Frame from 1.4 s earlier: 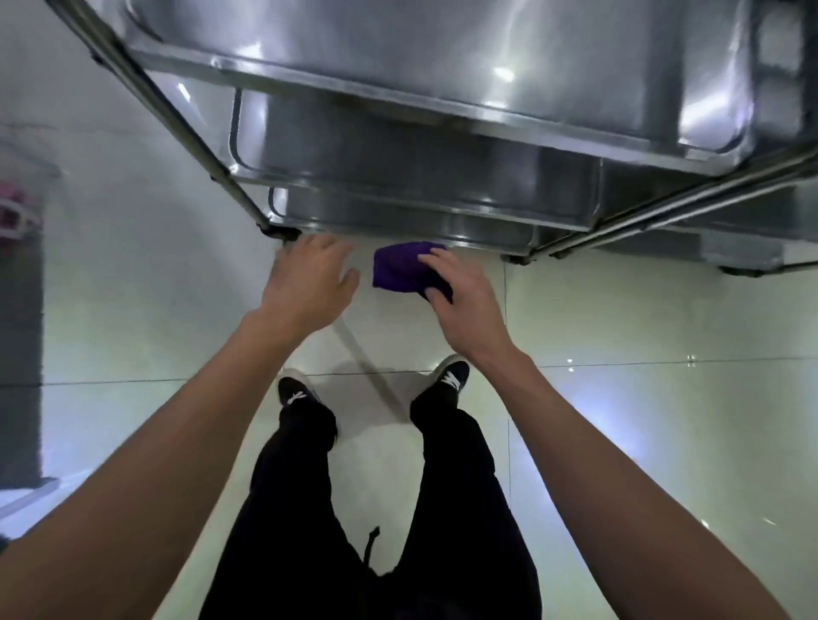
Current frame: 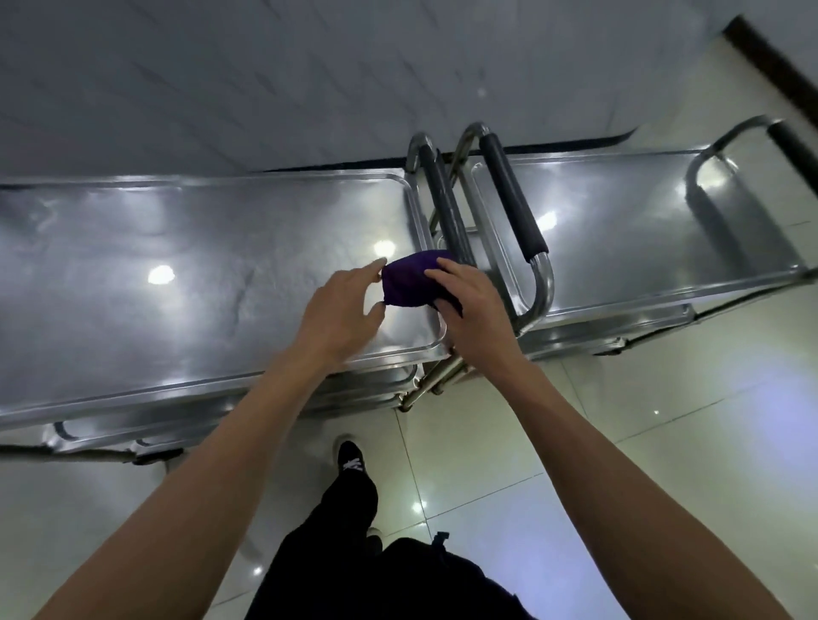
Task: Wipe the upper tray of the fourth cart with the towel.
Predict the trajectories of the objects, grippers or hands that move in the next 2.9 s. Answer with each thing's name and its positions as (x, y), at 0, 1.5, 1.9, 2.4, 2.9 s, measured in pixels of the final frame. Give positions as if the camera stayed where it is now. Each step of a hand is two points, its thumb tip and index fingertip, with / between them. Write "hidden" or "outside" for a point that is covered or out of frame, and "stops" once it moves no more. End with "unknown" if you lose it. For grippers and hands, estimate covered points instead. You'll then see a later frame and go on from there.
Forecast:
purple towel: (418, 279) (458, 211) stops
left hand: (381, 301)/(381, 255) (445, 236)/(433, 213) (454, 271)/(437, 247) (450, 255)/(444, 216) (455, 256)/(448, 220)
right hand: (443, 305)/(433, 273) (474, 235)/(463, 210) (472, 247)/(457, 222) (480, 259)/(461, 226) (480, 245)/(466, 214)

